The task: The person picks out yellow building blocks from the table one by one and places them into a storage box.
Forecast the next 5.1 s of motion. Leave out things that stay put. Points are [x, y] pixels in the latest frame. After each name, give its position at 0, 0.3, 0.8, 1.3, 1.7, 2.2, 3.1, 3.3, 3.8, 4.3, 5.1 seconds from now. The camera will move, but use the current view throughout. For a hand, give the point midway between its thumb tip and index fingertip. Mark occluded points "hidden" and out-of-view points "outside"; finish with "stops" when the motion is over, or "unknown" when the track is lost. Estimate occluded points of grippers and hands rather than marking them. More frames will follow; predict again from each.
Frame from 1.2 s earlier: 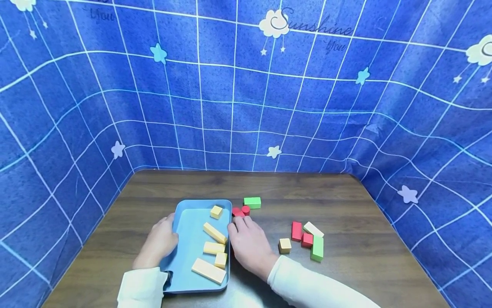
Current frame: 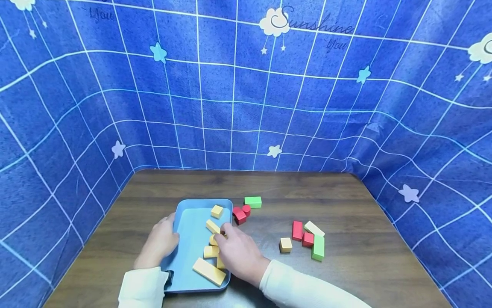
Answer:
right hand: [214, 243] [214, 242] [215, 242] [216, 242] [218, 244] [219, 242] [245, 231] [247, 230] [255, 230] [261, 233] [265, 245]

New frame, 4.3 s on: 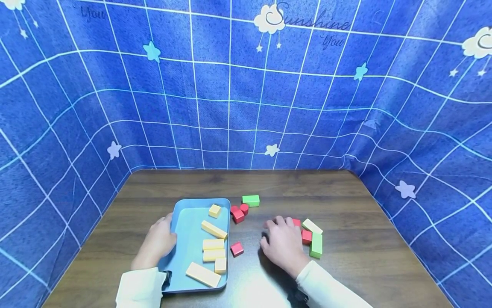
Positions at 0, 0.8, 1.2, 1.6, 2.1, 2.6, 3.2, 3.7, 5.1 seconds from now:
yellow cube block: hidden hidden hidden hidden hidden [247, 254] [244, 249] [234, 249] [199, 274]
right hand: [259, 232] [264, 244] [259, 248] [255, 251] [247, 255] [243, 254] [239, 251] [226, 248] [197, 279]

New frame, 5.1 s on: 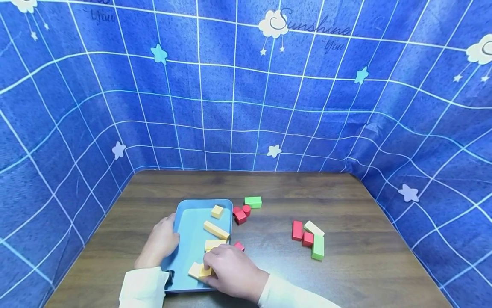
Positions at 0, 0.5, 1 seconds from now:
yellow cube block: [205, 269] [210, 271] [209, 260]
right hand: [202, 276] [205, 273] [206, 261]

